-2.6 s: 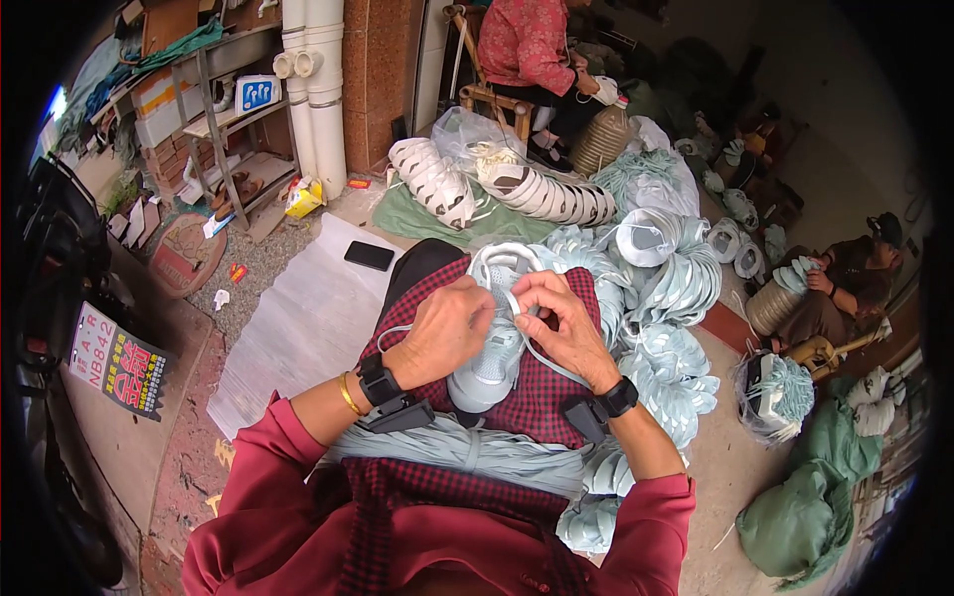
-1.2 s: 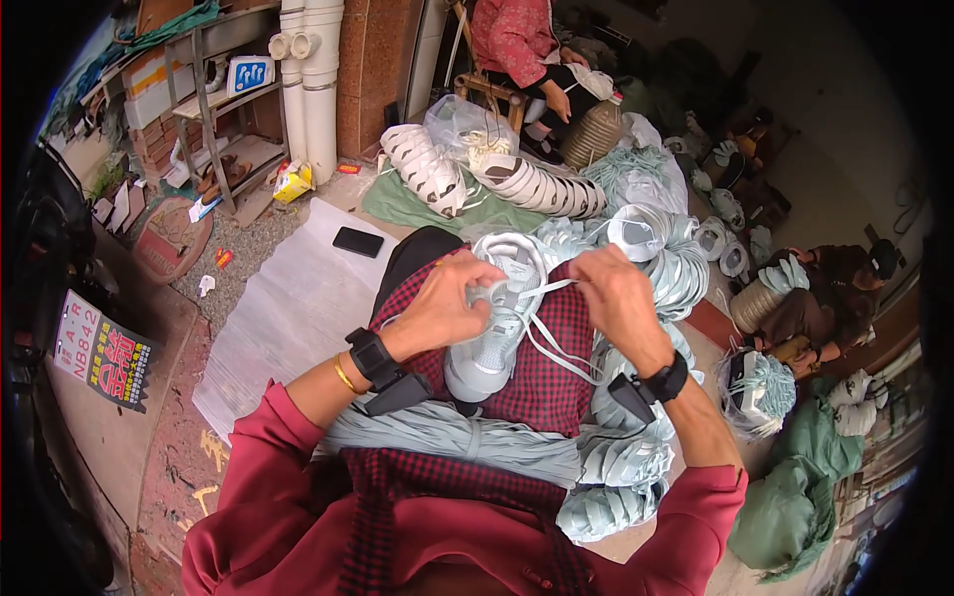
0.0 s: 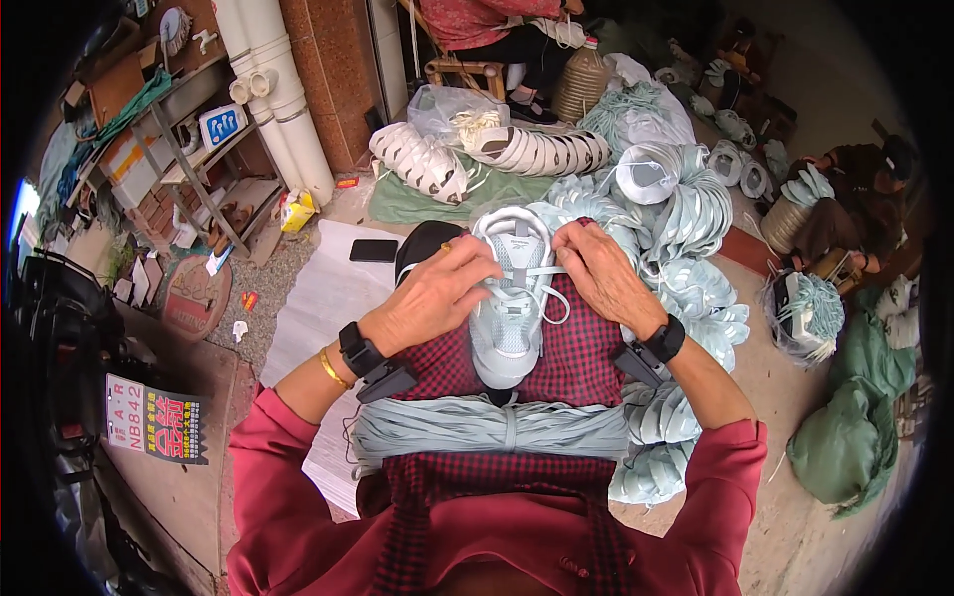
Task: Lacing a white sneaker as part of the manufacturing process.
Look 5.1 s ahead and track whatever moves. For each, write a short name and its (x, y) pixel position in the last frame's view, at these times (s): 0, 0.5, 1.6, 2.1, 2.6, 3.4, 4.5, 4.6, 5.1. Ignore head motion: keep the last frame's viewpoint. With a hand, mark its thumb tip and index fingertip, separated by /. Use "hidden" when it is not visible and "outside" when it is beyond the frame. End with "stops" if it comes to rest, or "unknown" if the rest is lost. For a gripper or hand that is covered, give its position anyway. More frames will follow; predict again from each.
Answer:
pale blue flat shoelace: (525, 280) (527, 276) (505, 275) (510, 275) (509, 279) (512, 280) (505, 285) stops
left hand: (484, 286)/(501, 267) (484, 293)/(488, 271) (405, 234)/(391, 244) (449, 270)/(452, 251) (375, 252)/(386, 240) (313, 236)/(325, 214) (459, 279)/(468, 267) (459, 278)/(468, 265) (466, 274)/(472, 264)
right hand: (566, 254)/(563, 246) (620, 219)/(616, 214) (567, 279)/(551, 255) (560, 280)/(553, 259) (653, 274)/(645, 264) (657, 267)/(656, 259) (547, 283)/(549, 276) (545, 278)/(541, 271) (535, 278)/(525, 255)

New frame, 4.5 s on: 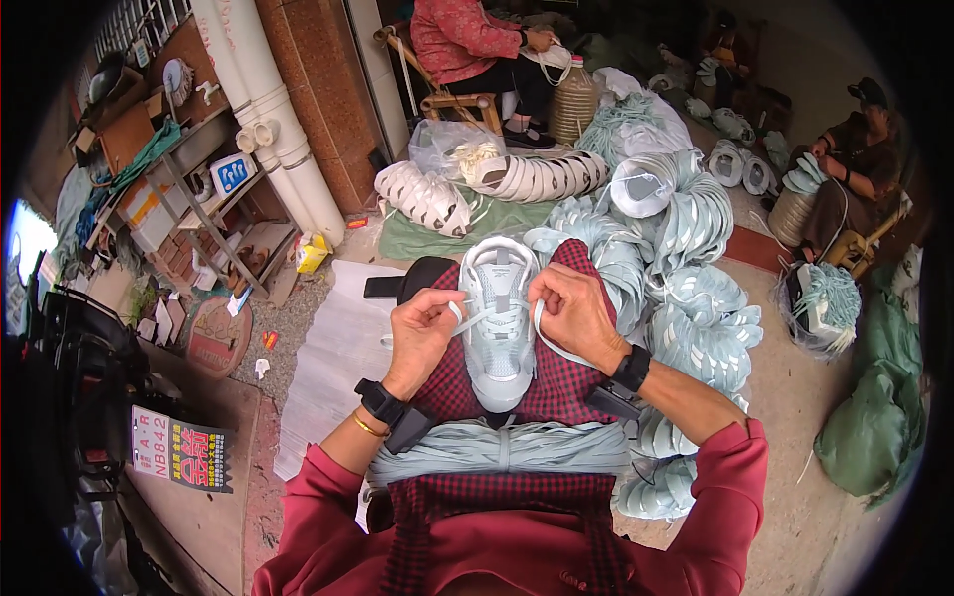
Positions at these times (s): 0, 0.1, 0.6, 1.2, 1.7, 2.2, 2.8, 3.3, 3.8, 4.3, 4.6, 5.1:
pale blue flat shoelace: (499, 313) (499, 314) (499, 314) (500, 318) (492, 315) (495, 315) (496, 308) (499, 308) (503, 289) (501, 293) (502, 296) (502, 301)
left hand: (456, 310)/(463, 298) (456, 309)/(463, 296) (462, 305)/(467, 295) (449, 302)/(471, 289) (460, 291)/(457, 291) (479, 294)/(461, 283) (491, 208)/(497, 219) (532, 269)/(523, 270) (369, 245)/(370, 249) (425, 295)/(434, 269) (439, 300)/(449, 277) (469, 347)/(464, 329)
right hand: (540, 308)/(539, 300) (537, 303)/(531, 297) (528, 304)/(517, 282) (532, 301)/(525, 287) (520, 284)/(523, 289) (517, 301)/(510, 286) (526, 216)/(521, 234) (534, 234)/(527, 228) (631, 222)/(617, 230) (605, 273)/(592, 251) (556, 298)/(554, 289) (553, 297)/(545, 287)

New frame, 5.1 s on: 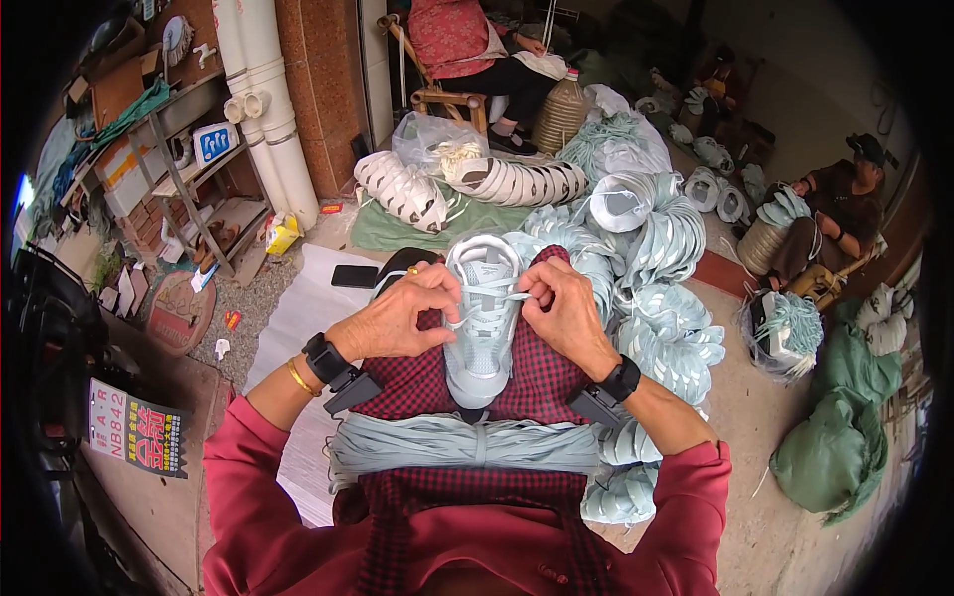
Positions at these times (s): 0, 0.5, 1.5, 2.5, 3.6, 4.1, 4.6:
left hand: (448, 342)/(445, 324) (443, 298)/(447, 288) (423, 292)/(434, 266) (292, 234)/(295, 221) (488, 283)/(502, 281) (454, 243)/(453, 242) (411, 263)/(417, 258)
right hand: (534, 300)/(527, 290) (530, 302)/(524, 294) (552, 287)/(540, 261) (696, 231)/(689, 216) (513, 296)/(520, 289) (514, 276)/(516, 281) (538, 307)/(538, 305)

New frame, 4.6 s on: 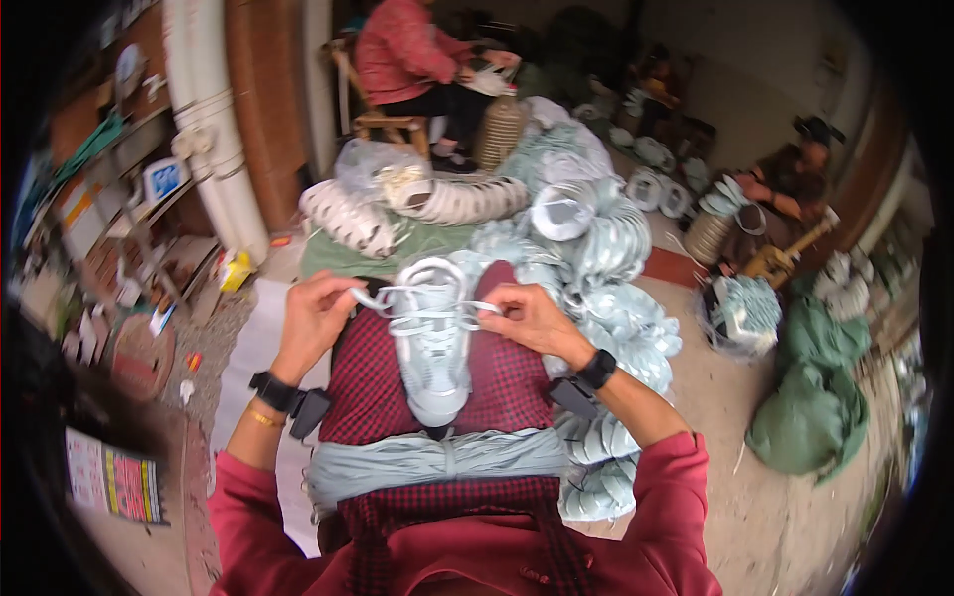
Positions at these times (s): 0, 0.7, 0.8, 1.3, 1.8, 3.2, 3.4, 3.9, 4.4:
pale blue flat shoelace: (429, 314) (416, 312) (420, 309) (416, 309) (441, 312) (410, 330) (412, 330) (408, 327) (401, 320)
left hand: (355, 293)/(360, 288) (377, 280)/(386, 272) (372, 280)/(381, 270) (345, 262)/(346, 258) (341, 282)/(342, 267) (398, 308)/(394, 298) (401, 307)/(400, 299) (399, 308)/(395, 301) (356, 281)/(369, 283)
right hand: (482, 321)/(481, 318) (440, 309)/(439, 304) (446, 305)/(446, 301) (444, 316)/(444, 304) (469, 282)/(456, 270) (425, 307)/(409, 287) (425, 306)/(409, 284) (418, 307)/(401, 287) (432, 283)/(430, 283)

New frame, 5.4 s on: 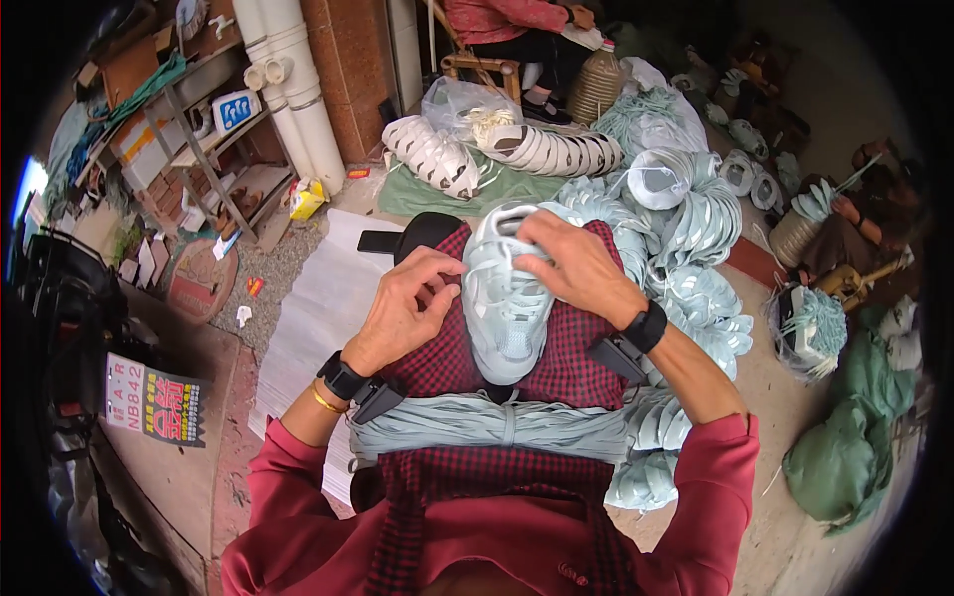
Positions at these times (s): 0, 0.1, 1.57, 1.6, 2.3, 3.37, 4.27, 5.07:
pale blue-white sneaker upper: (505, 298) (520, 276) (536, 309) (541, 304) hidden hidden hidden hidden
pale blue flat shoelace: (514, 274) (563, 262) (545, 290) (545, 290) hidden hidden hidden hidden
pale blue-white sneaker upper: hidden hidden (467, 273) (476, 274) (508, 297) stops
pale blue flat shoelace: hidden hidden hidden hidden hidden (509, 384) (530, 95) (679, 213)
left hand: (452, 288)/(461, 267) (450, 289)/(460, 271) (396, 197)/(418, 197) (416, 194)/(436, 200) (503, 221)/(480, 217) (481, 353)/(482, 354) (262, 144)/(262, 171) (189, 227)/(188, 234)
right hand: (527, 258)/(534, 238) (563, 223)/(563, 220) (528, 243)/(517, 221) (543, 236)/(533, 213) (532, 271)/(536, 232) (520, 381)/(511, 405) unknown

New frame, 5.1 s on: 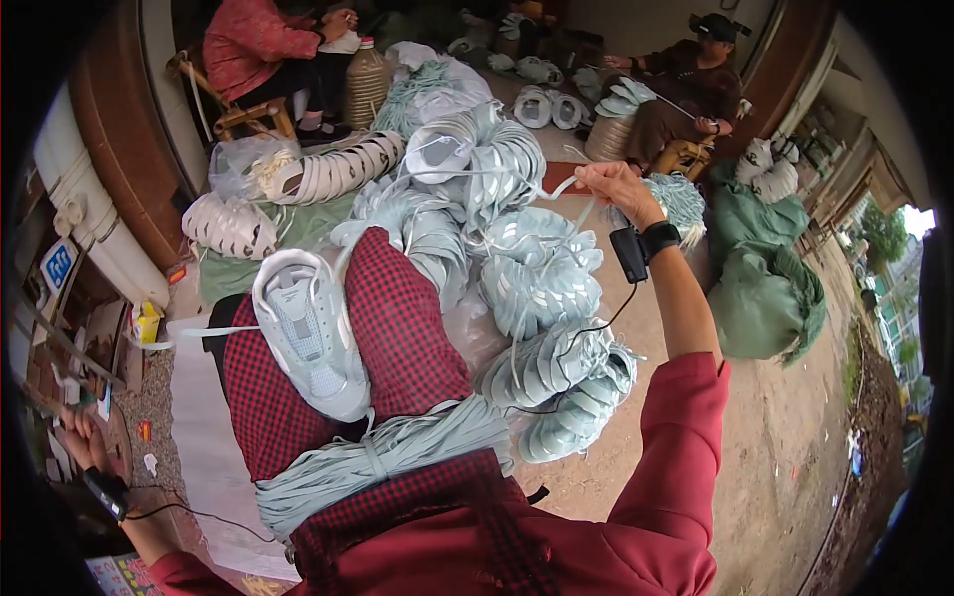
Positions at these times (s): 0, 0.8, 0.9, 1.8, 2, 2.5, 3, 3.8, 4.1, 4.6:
pale blue flat shoelace: (447, 176) (359, 206) (328, 195) (374, 218) (386, 262) (459, 271) (599, 277) (707, 370) (655, 403) (582, 480)
left hand: (66, 405)/(69, 412) (277, 230)/(306, 255) (192, 225)/(208, 252) (321, 98)/(347, 129) (282, 161)/(305, 180) (388, 240)/(404, 248) (567, 293)/(561, 288) (692, 382)/(694, 382) (623, 371)/(628, 363) (408, 380)/(413, 377)
right hand: (577, 167)/(580, 189) (430, 178)/(447, 206) (475, 176)/(485, 203) (394, 199)/(372, 216) (425, 283)/(397, 300) (509, 260)/(502, 260) (617, 287)/(597, 297) (717, 378)/(697, 366) (678, 393)/(659, 398) (594, 476)/(589, 474)

